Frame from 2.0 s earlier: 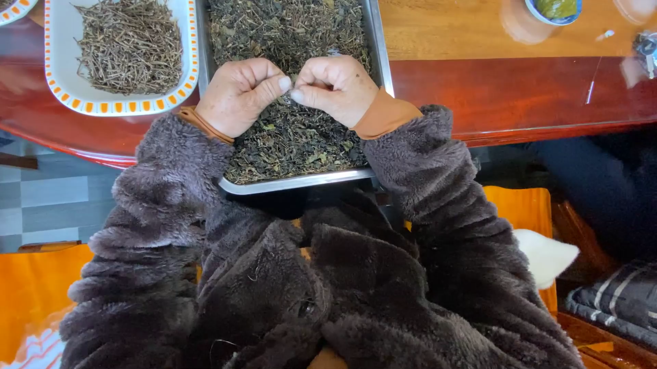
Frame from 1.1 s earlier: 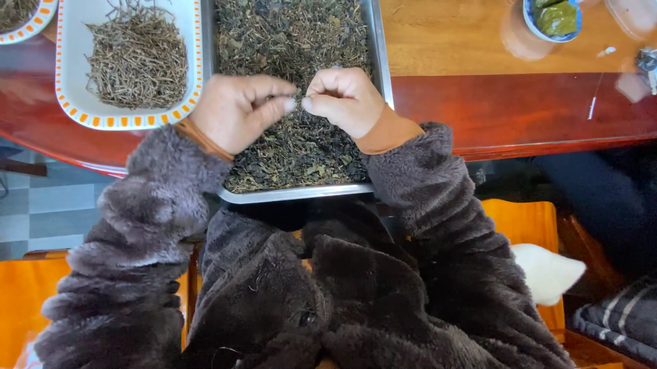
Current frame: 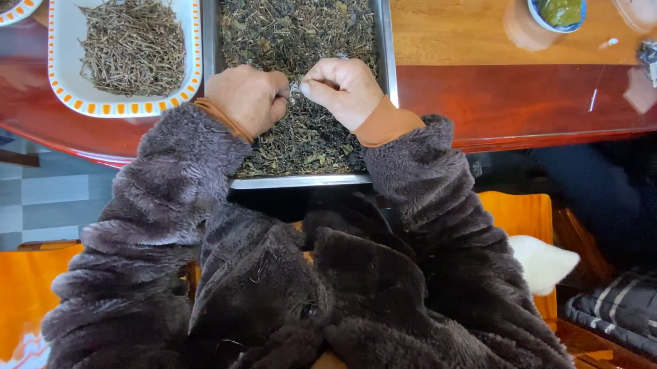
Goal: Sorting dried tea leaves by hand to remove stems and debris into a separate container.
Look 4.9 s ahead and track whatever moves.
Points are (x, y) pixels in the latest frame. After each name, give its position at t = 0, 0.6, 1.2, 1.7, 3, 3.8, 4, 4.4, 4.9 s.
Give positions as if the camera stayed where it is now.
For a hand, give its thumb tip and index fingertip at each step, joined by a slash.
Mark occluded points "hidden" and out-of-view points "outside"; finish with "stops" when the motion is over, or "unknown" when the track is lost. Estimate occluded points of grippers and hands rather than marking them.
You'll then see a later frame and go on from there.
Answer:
left hand: (287, 97)/(282, 96) (277, 74)/(279, 83) (272, 62)/(273, 74) (265, 58)/(264, 82) (293, 93)/(292, 82) (276, 77)/(259, 29) (286, 88)/(288, 87) (276, 85)/(288, 84) (289, 86)/(285, 88)
right hand: (302, 86)/(304, 93) (298, 95)/(299, 99) (291, 90)/(298, 101) (317, 47)/(321, 68) (331, 67)/(324, 57) (301, 70)/(307, 81) (302, 68)/(305, 80) (298, 94)/(298, 77) (309, 74)/(313, 85)

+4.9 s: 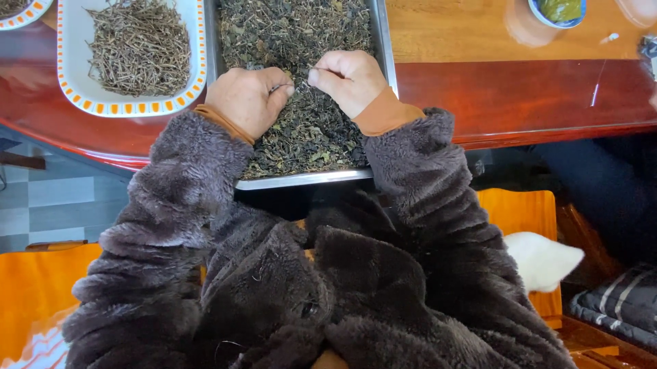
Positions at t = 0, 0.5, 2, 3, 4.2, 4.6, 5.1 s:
left hand: (291, 86)/(287, 88) (292, 72)/(291, 51) (294, 83)/(291, 89) (251, 63)/(253, 78) (276, 64)/(260, 80) (257, 52)/(265, 41) (251, 48)/(268, 41)
right hand: (310, 74)/(315, 85) (299, 83)/(295, 90) (299, 93)/(302, 107) (309, 76)/(302, 86) (329, 56)/(315, 58) (345, 65)/(334, 47) (318, 56)/(315, 59)

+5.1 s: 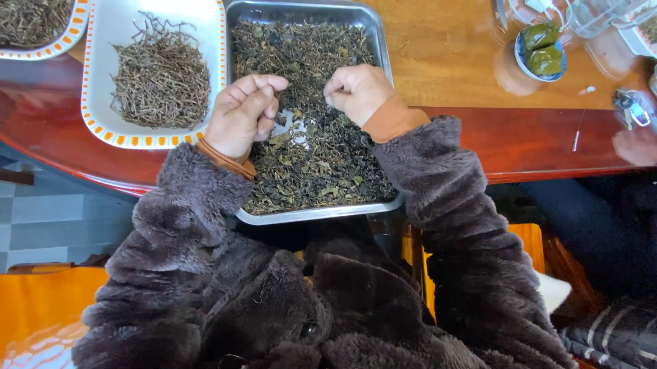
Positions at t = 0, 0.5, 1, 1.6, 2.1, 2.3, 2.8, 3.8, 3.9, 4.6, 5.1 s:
dried tea sprig: hidden hidden (329, 88) (313, 101) (313, 108) (309, 112) (310, 97) (310, 106) (311, 103) hidden hidden
left hand: (270, 88)/(286, 82) (281, 60)/(294, 63) (301, 104)/(304, 98) (309, 111)/(306, 99) (312, 119)/(306, 107) (309, 119)/(306, 112) (305, 99)/(306, 97) (311, 109)/(305, 108) (309, 109)/(305, 108) (164, 48)/(157, 44) (171, 66)/(168, 70)
right hand: (329, 96)/(326, 98) (322, 107)/(319, 99) (328, 80)/(327, 87) (314, 91)/(317, 106) (314, 97)/(317, 108) (312, 103)/(315, 113) (318, 94)/(319, 106) (311, 97)/(316, 107) (315, 89)/(319, 98) (252, 25)/(207, 24) (333, 50)/(333, 31)

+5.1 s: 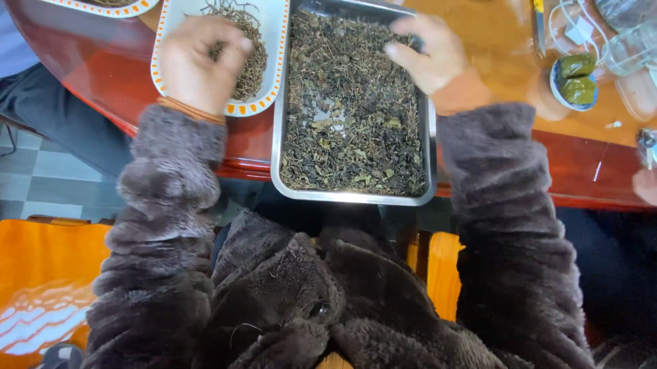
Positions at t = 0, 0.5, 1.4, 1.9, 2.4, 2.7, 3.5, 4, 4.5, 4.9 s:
clump of dried tea leaves: (349, 59) (349, 59) (363, 59) (364, 82) (374, 99) (391, 122) stops
left hand: (245, 38)/(242, 41) (334, 69)/(341, 63) (335, 77)/(344, 44) (342, 81)/(353, 67) (347, 87)/(358, 74) (342, 82)/(353, 70) (363, 118)/(361, 110) (352, 130)/(367, 115) (357, 131)/(360, 125) (357, 99)/(360, 98)
right hand: (391, 46)/(393, 28) (403, 71)/(396, 64) (385, 47)/(382, 66) (363, 100)/(366, 82) (378, 89)/(364, 108) (387, 102)/(385, 106) (370, 147)/(362, 134) (380, 129)/(384, 125) (378, 128)/(370, 106) (366, 141)/(379, 136)

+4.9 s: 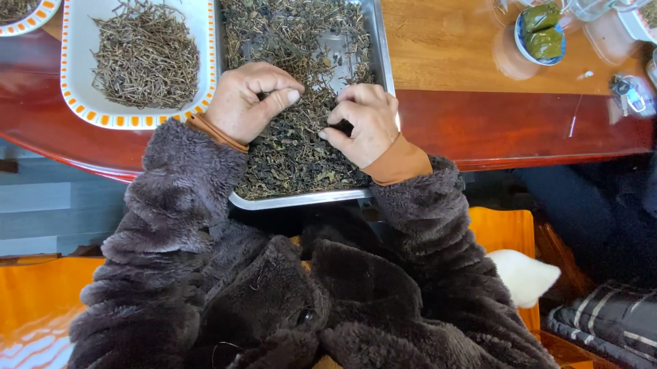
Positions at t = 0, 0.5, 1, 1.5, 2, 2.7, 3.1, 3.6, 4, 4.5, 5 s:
dried tea sprig: hidden hidden hidden hidden hidden hidden hidden hidden hidden (296, 133) (303, 96)
left hand: (299, 92)/(302, 90) (265, 54)/(273, 46) (272, 76)/(283, 68) (313, 113)/(314, 110) (306, 110)/(311, 109) (302, 92)/(302, 95) (304, 96)/(295, 95) (262, 58)/(270, 79) (259, 65)/(274, 71) (276, 75)/(279, 73) (301, 103)/(299, 89)
right hand: (323, 133)/(336, 126) (343, 104)/(335, 101) (347, 103)/(333, 92) (347, 101)/(344, 88) (350, 97)/(346, 92) (334, 136)/(336, 139) (342, 110)/(344, 115) (302, 118)/(296, 114) (303, 119)/(302, 129) (298, 127)/(299, 134) (312, 100)/(307, 99)

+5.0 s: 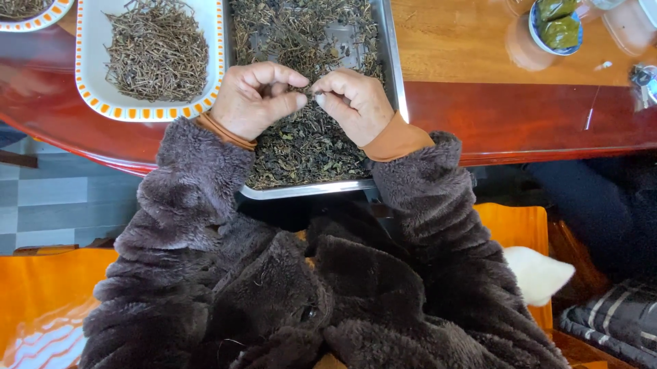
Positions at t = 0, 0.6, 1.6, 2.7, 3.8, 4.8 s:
dried tea sprig: (309, 90) (307, 97) (323, 83) hidden hidden hidden
left hand: (307, 97)/(305, 83) (304, 87)/(299, 96) (320, 110)/(296, 113) (288, 74)/(276, 82) (289, 67)/(280, 82) (311, 103)/(309, 98)
right hand: (319, 94)/(313, 93) (313, 96)/(314, 104) (327, 83)/(319, 85) (322, 106)/(324, 108) (314, 102)/(329, 107) (334, 88)/(333, 84)

